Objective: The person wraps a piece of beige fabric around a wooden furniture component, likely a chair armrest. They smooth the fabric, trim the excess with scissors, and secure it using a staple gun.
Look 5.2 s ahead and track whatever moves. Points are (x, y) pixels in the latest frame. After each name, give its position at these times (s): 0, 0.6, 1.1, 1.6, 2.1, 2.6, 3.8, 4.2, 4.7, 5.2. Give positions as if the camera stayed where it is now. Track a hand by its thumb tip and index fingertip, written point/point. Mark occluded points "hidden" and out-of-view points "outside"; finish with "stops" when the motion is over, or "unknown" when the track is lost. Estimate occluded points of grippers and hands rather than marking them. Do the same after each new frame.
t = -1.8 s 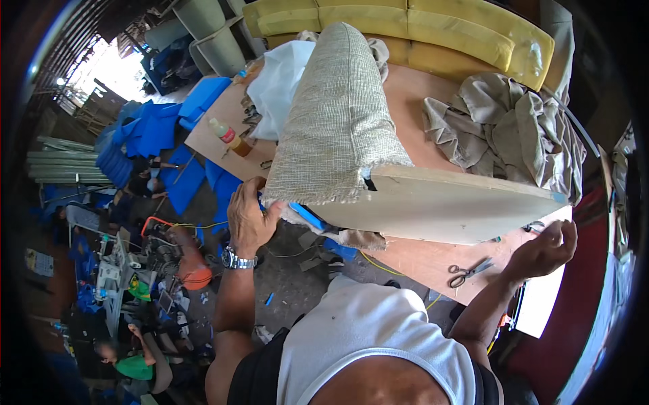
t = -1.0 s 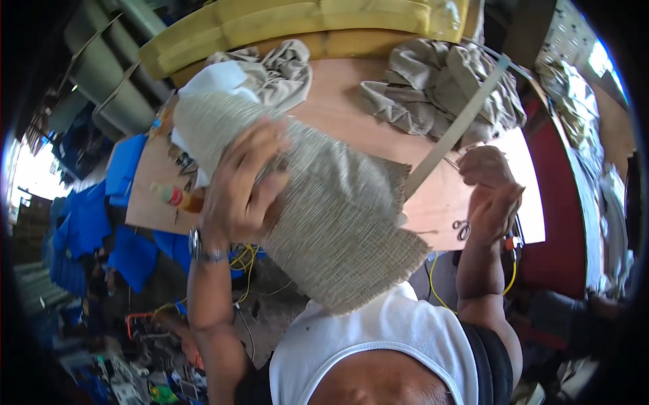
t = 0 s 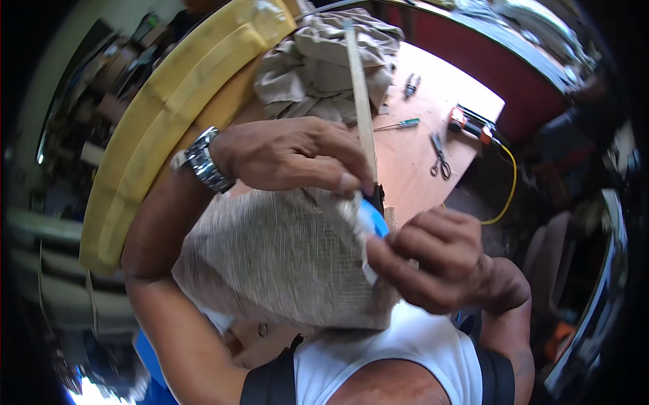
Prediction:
wooden armrest with beige woven fabric cover: (294, 253) (297, 237) (308, 222) (315, 225) (323, 214) (273, 242) (295, 235) (290, 224) (302, 224) (289, 219)
left hand: (351, 187)/(360, 188) (333, 159)/(347, 162) (345, 140)/(352, 116) (365, 106)/(364, 92) (236, 83)/(246, 46) (144, 272)/(162, 260) (149, 271)/(141, 276) (120, 283)/(134, 288) (182, 232)/(182, 231) (45, 293)/(38, 284)
right hand: (389, 266)/(377, 238) (414, 171)/(418, 167) (398, 104)/(412, 100) (358, 84)/(383, 81) (427, 73)/(430, 72) (418, 80)/(410, 92) (395, 162)/(394, 177) (433, 173)/(422, 187) (429, 169)/(419, 186) (421, 172)/(411, 180)

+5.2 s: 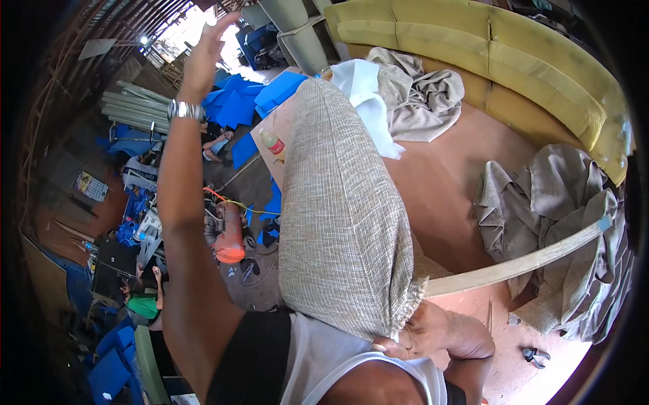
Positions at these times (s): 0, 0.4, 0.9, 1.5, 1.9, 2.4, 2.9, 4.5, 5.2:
wooden armrest with beige woven fabric cover: (345, 213) (353, 215) (355, 247) (334, 206) (410, 228) (399, 224) (355, 220) (328, 221) (337, 229)
left hand: (213, 30)/(220, 16) (348, 175)/(364, 133) (367, 290)/(410, 231) (360, 271)/(426, 222) (361, 222)/(361, 223) (354, 210)/(355, 206) (324, 155)/(327, 122) (381, 242)/(388, 256) (384, 285)/(423, 263)
right hand: (377, 348)/(366, 336) (389, 346)/(376, 335) (359, 363)/(365, 312) (344, 316)/(359, 290) (446, 311)/(457, 286) (564, 234)/(540, 269) (526, 215)/(519, 222) (340, 297)/(337, 290) (392, 305)/(440, 309)

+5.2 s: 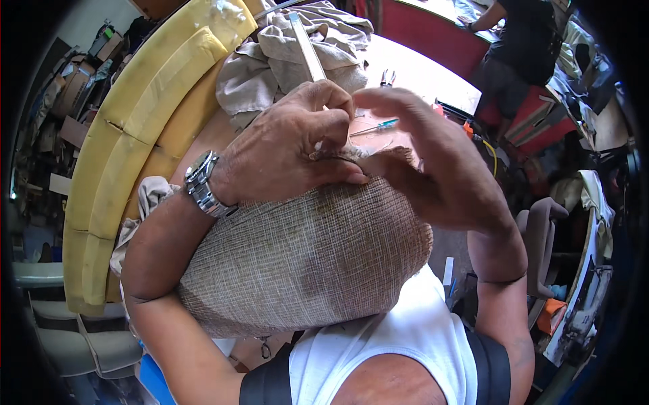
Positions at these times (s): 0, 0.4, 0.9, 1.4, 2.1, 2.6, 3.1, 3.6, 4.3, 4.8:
wooden armrest with beige woven fabric cover: (309, 248) (288, 255) (276, 257) (287, 254) (294, 245) (301, 250) (296, 248) (306, 215) (287, 235) (304, 188)
left hand: (359, 182)/(329, 145) (306, 142)/(320, 131) (317, 172)/(348, 155) (319, 146)/(328, 140) (320, 148)/(315, 128) (334, 140)/(330, 117) (328, 125)/(333, 108) (339, 112)/(336, 94) (111, 306)/(125, 303) (265, 172)/(247, 150)
right hand: (376, 157)/(367, 100) (371, 190)/(353, 137) (391, 230)/(358, 191) (379, 172)/(380, 157) (372, 157)/(387, 161) (338, 115)/(360, 96) (331, 166)/(387, 146) (360, 131)/(365, 140) (381, 157)/(367, 143) (374, 148)/(372, 141)

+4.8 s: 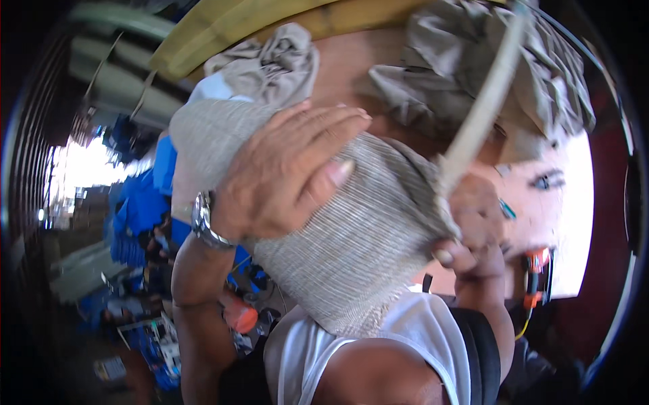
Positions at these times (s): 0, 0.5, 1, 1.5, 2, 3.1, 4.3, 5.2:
wooden armrest with beige woven fabric cover: (335, 208) (364, 212) (349, 215) (382, 170) (375, 174) (354, 223) (346, 215) (346, 216)
dark metal scissors: (509, 259) (509, 259) (509, 259) (509, 259) (509, 259) (493, 256) (500, 238) (476, 223)
left hand: (323, 157)/(340, 114) (420, 315)/(404, 211) (454, 225)/(387, 206) (403, 216)/(363, 219) (365, 231)/(348, 217) (415, 232)/(410, 223) (417, 244)/(410, 226) (422, 245)/(417, 227)
right hand: (424, 252)/(442, 236) (437, 209)/(458, 223) (422, 176)/(387, 171) (405, 178)/(396, 162) (400, 159)/(382, 157) (485, 280)/(491, 274) (552, 290)/(537, 268) (522, 266)/(527, 263)

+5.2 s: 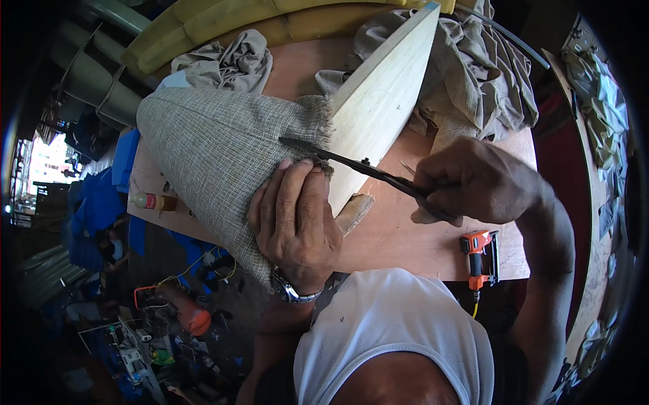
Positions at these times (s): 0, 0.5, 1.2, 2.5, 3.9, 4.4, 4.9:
wooden armrest with beige woven fabric cover: (253, 157) (250, 152) (235, 182) (257, 170) (258, 173) (265, 168) (291, 168)
dark metal scissors: (370, 171) (351, 159) (439, 232) (429, 234) stops
left hand: (318, 185)/(313, 170) (307, 182)/(309, 169) (272, 169)/(281, 152) (308, 158)/(345, 137) (328, 140)/(345, 130) (316, 154)/(358, 121) (430, 117)/(437, 108)
right hand: (418, 205)/(430, 209) (401, 195)/(424, 200) (446, 242)/(448, 236) (383, 129)/(398, 118) (363, 86)/(404, 102) (381, 95)/(422, 142) (401, 119)/(420, 154)

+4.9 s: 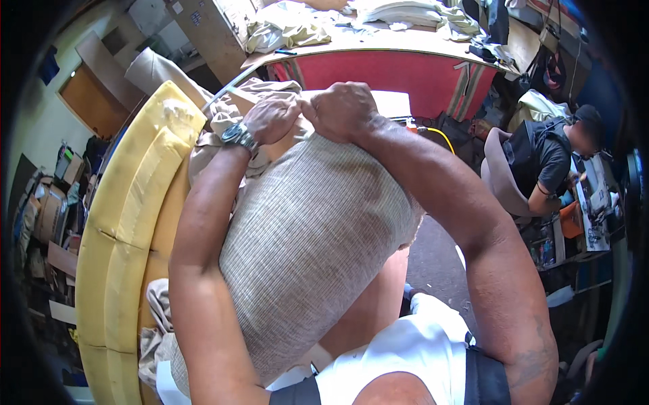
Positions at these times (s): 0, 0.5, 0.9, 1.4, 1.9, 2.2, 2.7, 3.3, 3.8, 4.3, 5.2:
wooden armrest with beige woven fabric cover: (309, 238) (315, 242) (300, 243) (303, 259) (284, 291) (291, 267) (317, 220) (310, 216) (311, 226) (304, 202) (314, 212)
left hand: (296, 113)/(289, 114) (294, 112)/(289, 112) (271, 106)/(267, 89) outside/(175, 402) (284, 374)/(192, 386) (339, 274)/(227, 250) (355, 168)/(299, 145) (357, 154)/(303, 138) (343, 154)/(305, 161) (334, 164)/(314, 166) (322, 168)/(265, 199)
right hand: (301, 105)/(319, 113) (306, 95)/(319, 103) (276, 126)/(285, 116) (281, 177)/(285, 164) (390, 186)/(381, 183) (361, 157)/(355, 164) (275, 130)/(285, 160) (300, 146)/(305, 161) (321, 153)/(329, 147) (336, 145)/(335, 149) (329, 149)/(336, 158)

